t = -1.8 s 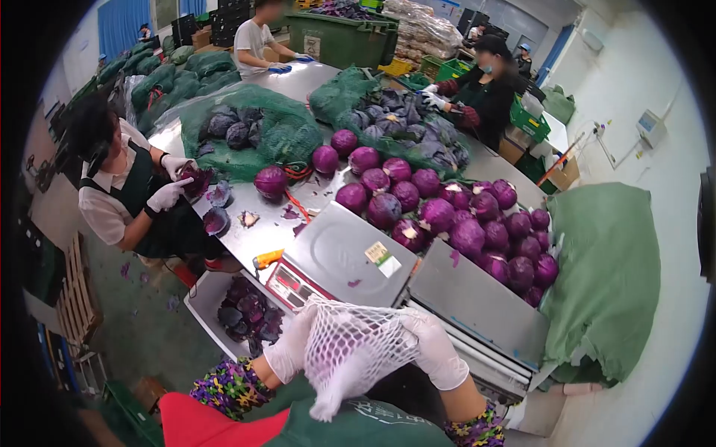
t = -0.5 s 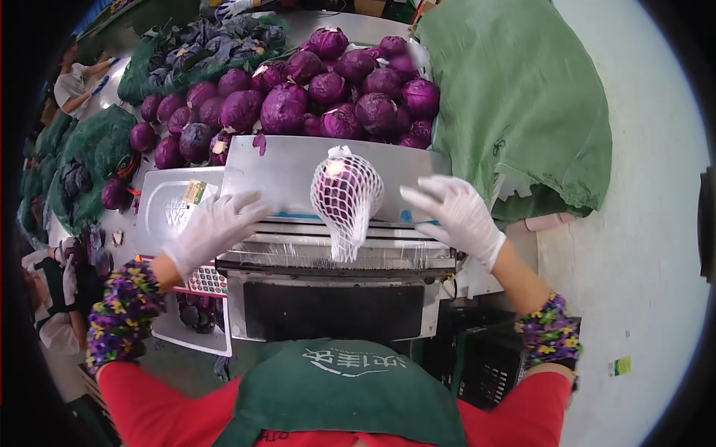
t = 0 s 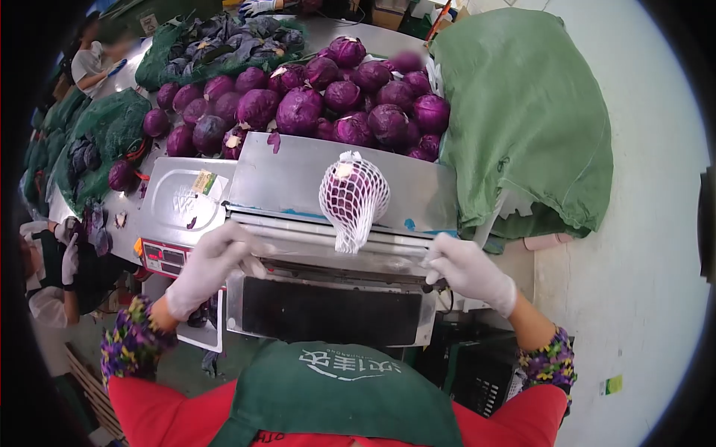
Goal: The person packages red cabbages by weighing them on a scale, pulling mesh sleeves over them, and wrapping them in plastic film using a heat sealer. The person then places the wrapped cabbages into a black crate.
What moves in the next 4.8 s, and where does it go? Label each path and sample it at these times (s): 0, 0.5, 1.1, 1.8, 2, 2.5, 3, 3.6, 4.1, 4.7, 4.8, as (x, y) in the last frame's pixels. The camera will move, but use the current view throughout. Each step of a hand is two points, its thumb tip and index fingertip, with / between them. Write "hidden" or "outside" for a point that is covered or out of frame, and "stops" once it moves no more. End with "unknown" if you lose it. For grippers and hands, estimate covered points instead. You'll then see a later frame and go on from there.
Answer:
red cabbage: (354, 192) (359, 174) (350, 321) (357, 354) (355, 356) (303, 392) (375, 411) (505, 432) hidden hidden hidden
white foam mesh sleeve: (354, 199) (359, 174) (350, 320) (357, 354) (355, 356) (303, 393) (378, 413) (505, 432) hidden hidden hidden
clear plastic film: (341, 264) (357, 193) (348, 311) (358, 355) (356, 357) (304, 391) (379, 415) (506, 433) hidden hidden hidden
left hand: (252, 237)/(260, 244) (355, 184)/(350, 145) (320, 335)/(324, 312) (323, 348)/(326, 350) (346, 360)/(352, 352) (284, 342)/(310, 363) (378, 379)/(395, 363) (451, 387)/(450, 380) (363, 354)/(376, 344) (237, 137)/(238, 98) (279, 121)/(287, 76)
right hand: (432, 254)/(434, 259) (375, 198)/(380, 149) (380, 335)/(367, 328) (373, 349)/(365, 347) (371, 342)/(359, 338) (322, 340)/(321, 342) (386, 424)/(403, 390) (513, 441)/(507, 431) (556, 317)/(557, 306) (518, 244)/(515, 232) (527, 252)/(524, 238)

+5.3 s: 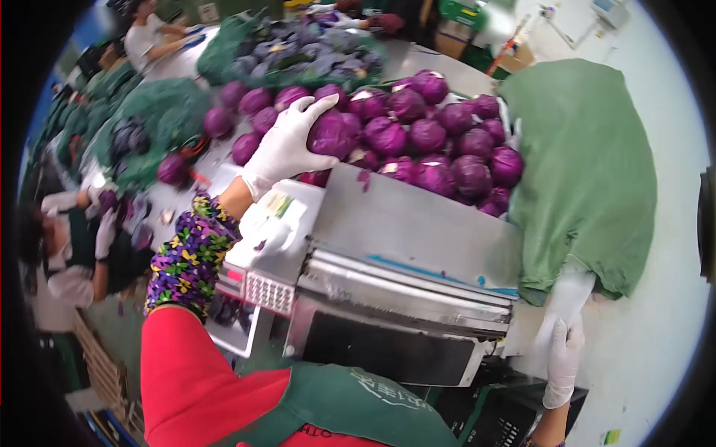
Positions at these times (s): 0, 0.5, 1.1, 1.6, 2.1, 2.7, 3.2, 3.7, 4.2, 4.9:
red cabbage: (331, 134) (244, 211) (237, 213) (237, 213) (237, 213) (224, 283) (296, 283) (463, 253) (453, 254) (453, 254)
red cabbage: (218, 122) (218, 122) (218, 122) (218, 122) (218, 122) (218, 122) (218, 122) (218, 122) (209, 133) (248, 219)
white foam mesh sleeve: (559, 313) (437, 319) (391, 380) (301, 371) (225, 203) (221, 284) (290, 281) (459, 249) (453, 255) (453, 255)
left hand: (327, 160)/(333, 99) (249, 212)/(216, 171) (347, 338)/(345, 308) (238, 295)/(239, 294) (194, 198)/(191, 192) (198, 243)/(225, 243) (220, 228)/(254, 184) (228, 129)/(222, 93) (215, 149)/(206, 112) (244, 234)/(223, 190)
right hand: (560, 323)/(560, 307) (451, 316)/(452, 311) (388, 366)/(390, 363) (274, 295)/(278, 284) (248, 197)/(262, 206) (235, 248)/(227, 253) (296, 277)/(295, 252) (485, 235)/(485, 228) (505, 235)/(501, 228) (563, 318)/(562, 316)

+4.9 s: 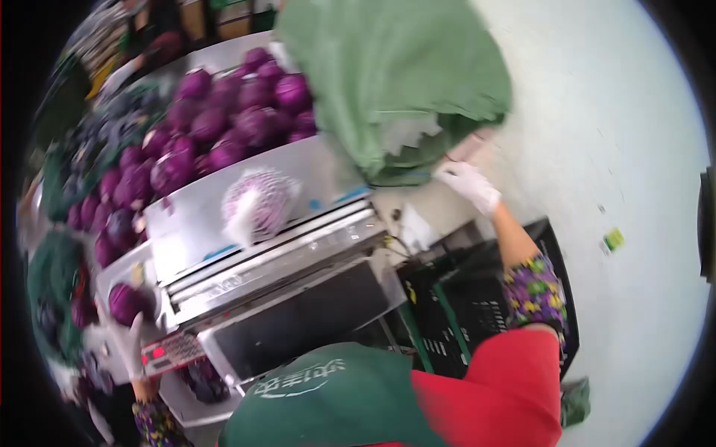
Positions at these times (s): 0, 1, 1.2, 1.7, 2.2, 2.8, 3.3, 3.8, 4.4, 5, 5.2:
red cabbage: (128, 303) (124, 306) (124, 306) (124, 306) (124, 306) (124, 306) (124, 306) (124, 306) (124, 306) (138, 296) (132, 347)
white foam mesh sleeve: hidden (428, 157) (410, 256) (209, 376) (187, 380) (183, 388) (182, 404) (184, 392) (168, 372) (130, 293) (126, 340)
left hand: (133, 316)/(97, 296) (188, 380)/(182, 373) (222, 361)/(198, 338) (150, 359)/(148, 340) (119, 354)/(125, 351) (103, 325)/(101, 318) (112, 300)/(114, 296) (75, 328)/(70, 319) (163, 390)/(169, 383) (112, 317)/(124, 304) (109, 346)/(122, 330)
right hand: (439, 176)/(441, 175) (420, 157)/(414, 148) (374, 236)/(356, 223) (177, 353)/(184, 356) (148, 329)/(157, 335) (137, 349)/(143, 351) (134, 355)/(140, 355) (131, 328)/(133, 335) (131, 329)/(131, 329) (124, 270)/(129, 275) (109, 325)/(111, 326)

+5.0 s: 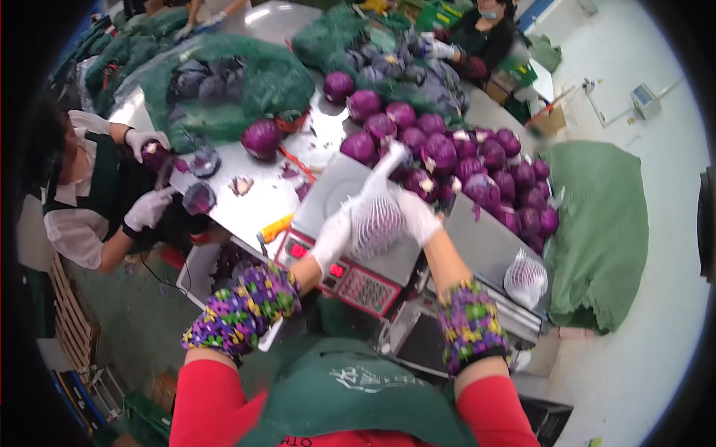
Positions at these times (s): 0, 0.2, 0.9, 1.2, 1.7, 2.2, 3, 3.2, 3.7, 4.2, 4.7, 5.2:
red cabbage: (376, 221) (370, 258) (480, 357) (519, 318) (503, 253) (494, 268) (500, 262) (508, 268) (507, 268) (507, 268) (514, 272) (513, 266)
white foam mesh sleeve: (376, 212) (380, 251) (486, 358) (525, 319) (505, 253) (496, 266) (501, 262) (509, 267) (507, 268) (507, 268) (514, 272) (513, 266)
clear plastic film: hidden hidden hidden hidden hidden (498, 312) (498, 312) (498, 312) (497, 303) (535, 264) (523, 280) (524, 276)
left hand: (350, 207)/(361, 211) (343, 228)/(371, 236) (477, 325)/(464, 285) (527, 313)/(516, 288) (514, 234)/(511, 230) (498, 230)/(493, 229) (479, 273)/(502, 242) (489, 273)/(503, 255) (462, 292)/(478, 293) (503, 250)/(536, 255) (524, 268)/(503, 264) (494, 268)/(533, 273)
right hand: (388, 193)/(379, 197) (401, 231)/(391, 231) (508, 331)/(483, 319) (540, 312)/(541, 281) (539, 267)/(535, 257) (538, 268)/(528, 265) (523, 306)/(540, 271) (530, 310)/(548, 277) (521, 327)/(521, 325) (564, 292)/(563, 278) (545, 295)/(546, 274) (532, 296)/(540, 284)

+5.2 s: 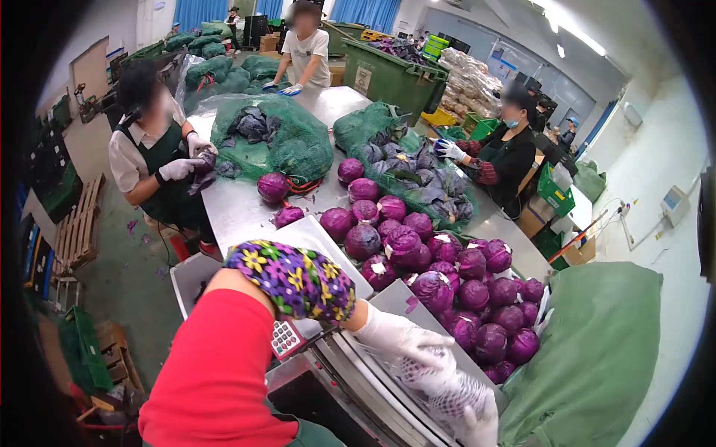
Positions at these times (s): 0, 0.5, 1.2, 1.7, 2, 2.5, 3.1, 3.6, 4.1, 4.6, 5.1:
red cabbage: (461, 400) outside outside outside outside outside hidden hidden hidden hidden hidden
red cabbage: (423, 363) (363, 425) (333, 434) (306, 442) (292, 446) outside hidden hidden hidden hidden hidden
red cabbage: (432, 291) (432, 291) (432, 291) (432, 291) (432, 291) (432, 291) (432, 291) (432, 291) (432, 291) (442, 293) (466, 295)
white foam mesh sleeve: (461, 400) outside outside outside outside outside hidden hidden hidden hidden hidden
white foam mesh sleeve: (423, 363) (363, 425) (333, 434) (306, 442) (292, 446) outside hidden hidden hidden hidden hidden
clear plastic film: (439, 382) (380, 433) outside outside outside outside hidden hidden hidden hidden hidden
left hand: (399, 358)/(439, 375) (369, 433)/(396, 413) (315, 404)/(318, 412) unknown
right hand: (454, 414)/(463, 400) outside/(432, 444) outside unknown

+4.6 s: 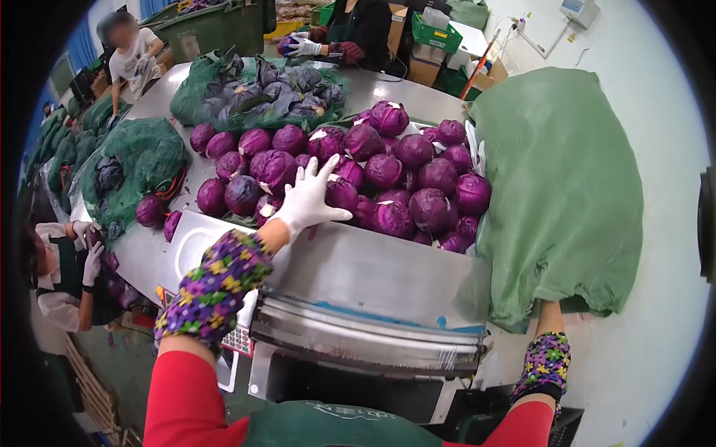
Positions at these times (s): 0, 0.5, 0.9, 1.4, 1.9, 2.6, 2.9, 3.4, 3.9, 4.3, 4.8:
red cabbage: (337, 196) (366, 181) (418, 154) (418, 154) hidden hidden hidden hidden hidden hidden hidden
red cabbage: (347, 173) (347, 173) (360, 175) (309, 176) (199, 249) (196, 250) (196, 250) (196, 250) (196, 250) (194, 341) (335, 409)
white foam mesh sleeve: hidden hidden hidden (527, 302) (530, 348) (326, 403) outside (225, 344) (221, 230) (196, 338) (332, 404)
left hand: (344, 217)/(333, 161) (337, 179)/(324, 142) (383, 186)/(350, 140) (313, 177)/(291, 147) (214, 271)/(180, 239) (329, 418)/(315, 392) (244, 403)/(249, 382) (198, 343)/(205, 329) (188, 245)/(190, 242) (168, 295)/(186, 296) (256, 354)/(293, 344)
right hand: (541, 260)/(546, 256) (536, 264)/(541, 259) (531, 280)/(537, 271) (525, 315)/(532, 303) (528, 361)/(531, 347) (362, 410)/(369, 406) (346, 407)/(326, 384) (229, 301)/(227, 308) (243, 226)/(246, 229) (208, 304)/(202, 299) (382, 387)/(347, 363)

